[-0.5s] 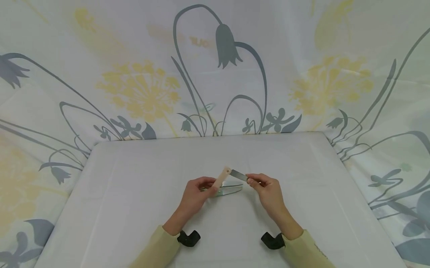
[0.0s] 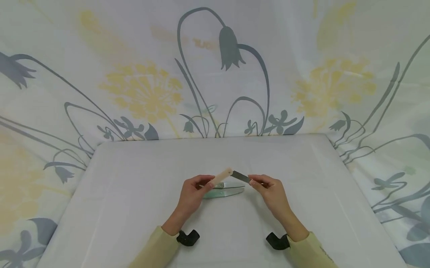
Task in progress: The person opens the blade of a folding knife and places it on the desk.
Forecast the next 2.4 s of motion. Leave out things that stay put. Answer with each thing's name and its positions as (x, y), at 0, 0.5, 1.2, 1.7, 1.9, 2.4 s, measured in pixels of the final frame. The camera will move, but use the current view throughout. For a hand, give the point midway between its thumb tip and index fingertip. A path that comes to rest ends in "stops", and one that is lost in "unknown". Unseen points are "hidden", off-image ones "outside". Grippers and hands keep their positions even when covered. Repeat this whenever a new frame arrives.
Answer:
folding knife with pale peach handle: (228, 173) (228, 175) (229, 191) (227, 184) (225, 180) (219, 175)
left hand: (216, 181) (217, 184) (215, 192) (210, 184) (207, 179) (203, 174)
right hand: (250, 180) (250, 181) (253, 185) (252, 185) (249, 181) (240, 173)

